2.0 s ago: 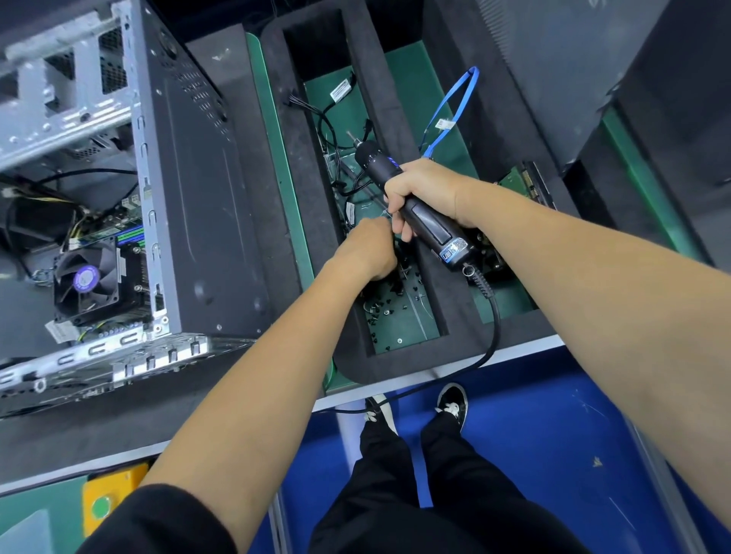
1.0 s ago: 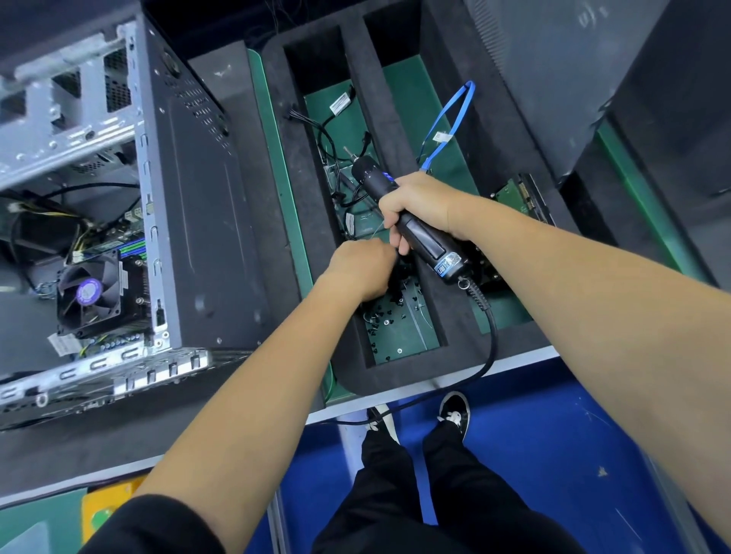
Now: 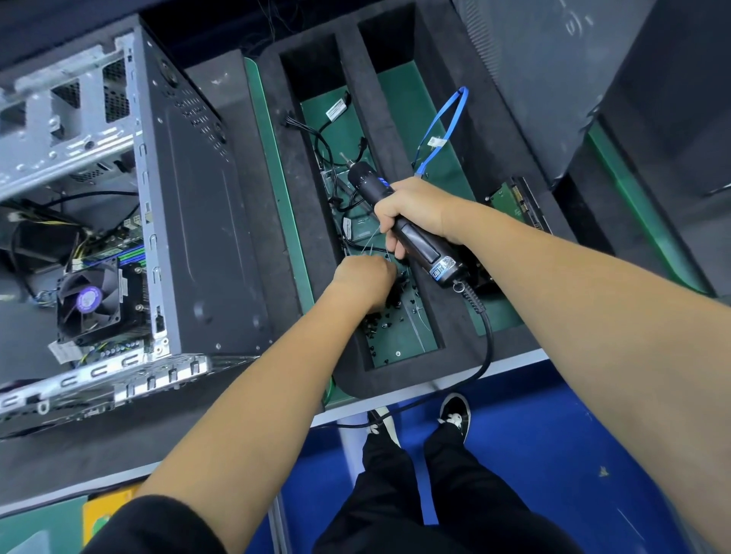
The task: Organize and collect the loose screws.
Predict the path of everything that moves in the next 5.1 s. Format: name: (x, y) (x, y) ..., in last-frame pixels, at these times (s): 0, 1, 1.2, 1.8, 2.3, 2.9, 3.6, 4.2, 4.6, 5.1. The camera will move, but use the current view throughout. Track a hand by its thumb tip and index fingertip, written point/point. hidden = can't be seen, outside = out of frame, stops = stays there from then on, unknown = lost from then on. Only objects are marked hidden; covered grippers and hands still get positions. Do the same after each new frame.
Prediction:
black electric screwdriver: (405, 224) (421, 244) (416, 238) (406, 229) (403, 227) (405, 223) stops
left hand: (373, 286)/(380, 273) (366, 252)/(367, 252) (371, 264)/(377, 245) (373, 270)/(381, 260) (373, 266)/(382, 257) (382, 264)/(389, 250) (357, 251)/(358, 251) (368, 254)/(374, 242) (368, 271)/(373, 268) (374, 288)/(375, 286)
right hand: (384, 228)/(389, 222) (397, 246)/(401, 231) (391, 243)/(396, 225) (387, 236)/(387, 228) (383, 234)/(386, 230) (380, 230)/(383, 232) (383, 228)/(386, 227) (386, 226)/(384, 234) (386, 227)/(385, 229) (385, 228)/(384, 228)

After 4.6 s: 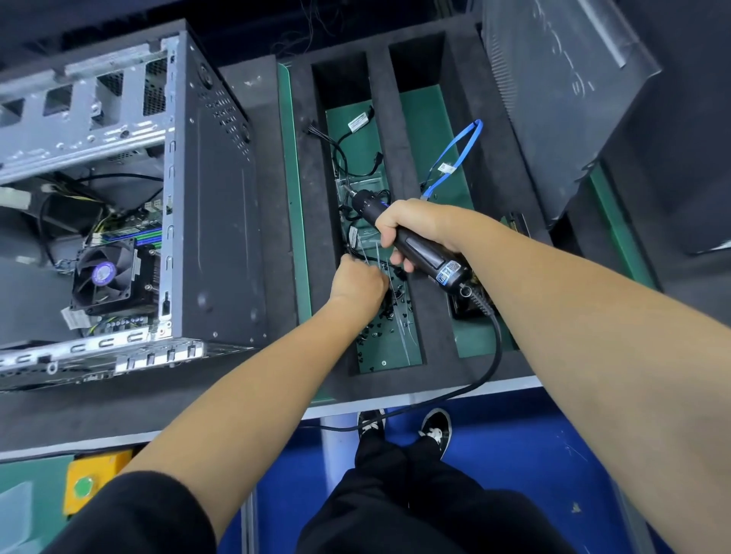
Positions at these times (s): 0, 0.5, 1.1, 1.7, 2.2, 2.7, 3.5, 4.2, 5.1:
left hand: (365, 281)/(371, 279) (369, 298)/(371, 296) (369, 291)/(378, 287) (382, 297)/(388, 289) (382, 300)/(391, 296) (364, 256)/(373, 246) (398, 300)/(394, 286) (397, 301)/(395, 296) (395, 300)/(395, 294)

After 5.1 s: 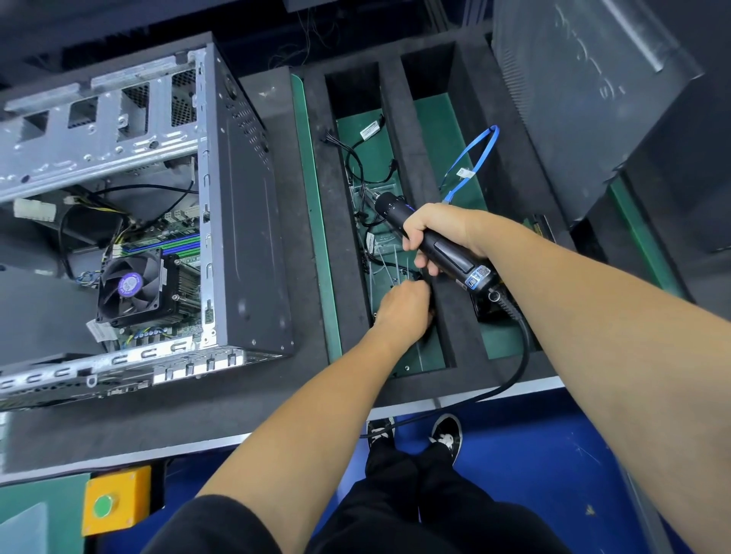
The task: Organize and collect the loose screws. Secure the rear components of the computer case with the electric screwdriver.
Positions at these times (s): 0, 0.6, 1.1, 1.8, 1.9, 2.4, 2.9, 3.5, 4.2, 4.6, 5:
black electric screwdriver: (434, 242) (434, 243) (434, 241) (424, 247) (400, 228) (178, 275) (62, 479) outside outside outside outside
small silver screw: hidden hidden hidden hidden (325, 124) (88, 108) outside outside (47, 461) hidden hidden
left hand: (417, 304)/(416, 298) (408, 295)/(418, 296) (401, 294)/(404, 292) (335, 139)/(345, 145) (300, 103)/(315, 101) (61, 87)/(91, 93) outside outside (53, 452)/(61, 448) (54, 422)/(64, 426) (52, 420)/(61, 419)
right hand: (410, 245)/(405, 246) (411, 246)/(406, 247) (413, 245)/(407, 247) (402, 250)/(400, 210) (371, 235)/(369, 189) (120, 316)/(120, 184) (2, 540)/(0, 404) outside outside/(24, 544) outside/(29, 515) outside/(34, 504)

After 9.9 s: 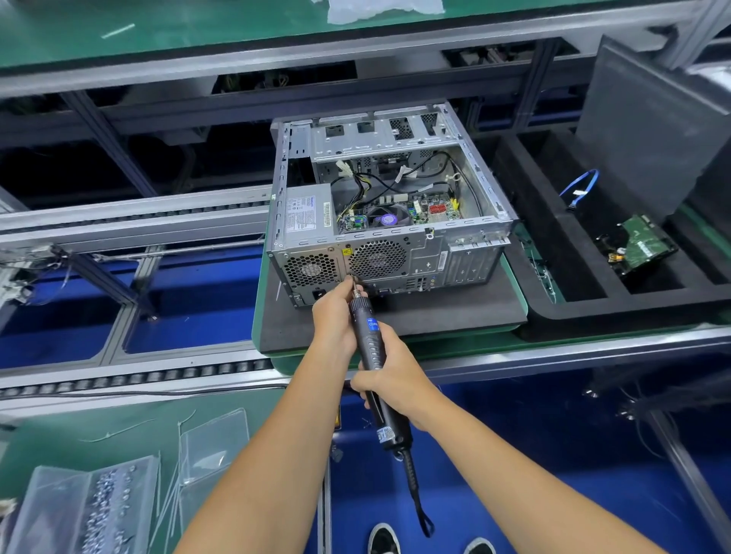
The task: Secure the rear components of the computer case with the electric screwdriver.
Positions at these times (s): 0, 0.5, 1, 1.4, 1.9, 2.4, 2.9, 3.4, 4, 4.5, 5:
black electric screwdriver: (377, 372) (377, 374) (377, 373) (382, 380) (383, 381) (387, 377) (389, 377) (398, 376) (404, 373) (388, 376) (395, 372)
left hand: (356, 279)/(359, 280) (354, 282)/(357, 283) (353, 284)/(356, 285) (355, 288)/(357, 293) (358, 289)/(356, 292) (360, 287)/(358, 288) (355, 291)/(362, 287) (353, 273)/(364, 285) (346, 275)/(359, 290) (347, 291)/(354, 301) (352, 275)/(358, 303)
right hand: (351, 383)/(357, 326) (351, 385)/(354, 327) (352, 386)/(356, 328) (358, 392)/(360, 334) (359, 393)/(363, 337) (363, 391)/(367, 332) (364, 391)/(368, 332) (373, 388)/(378, 330) (382, 383)/(383, 327) (364, 386)/(369, 333) (374, 385)/(373, 332)

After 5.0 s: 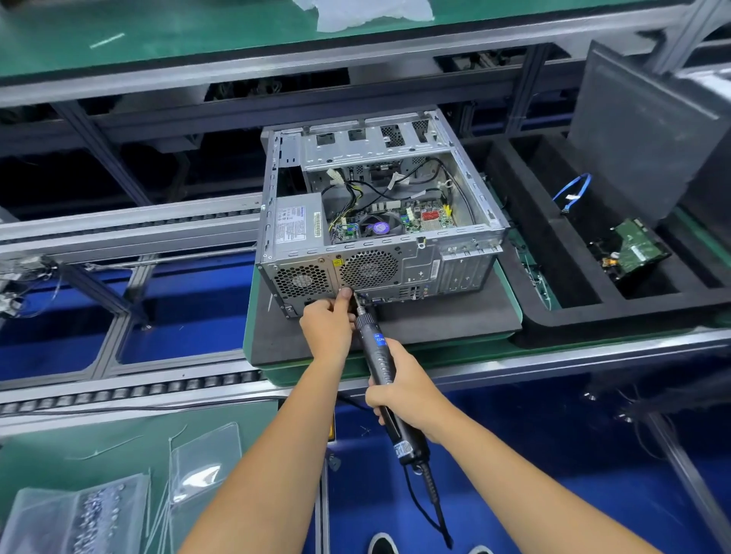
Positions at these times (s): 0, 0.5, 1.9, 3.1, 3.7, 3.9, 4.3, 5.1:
black electric screwdriver: (388, 385) (387, 387) (379, 385) (377, 382) (373, 383) (376, 382) (385, 383) (399, 390)
left hand: (344, 285)/(350, 313) (343, 297)/(351, 316) (345, 296)/(352, 295) (348, 296)/(353, 296) (351, 296)/(353, 297) (356, 294)/(355, 292) (353, 296)/(353, 294) (347, 294)/(351, 300)
right hand: (367, 398)/(366, 343) (364, 401)/(364, 343) (355, 399)/(355, 342) (353, 393)/(353, 342) (347, 392)/(350, 342) (350, 396)/(353, 343) (358, 395)/(359, 341) (375, 400)/(371, 348)

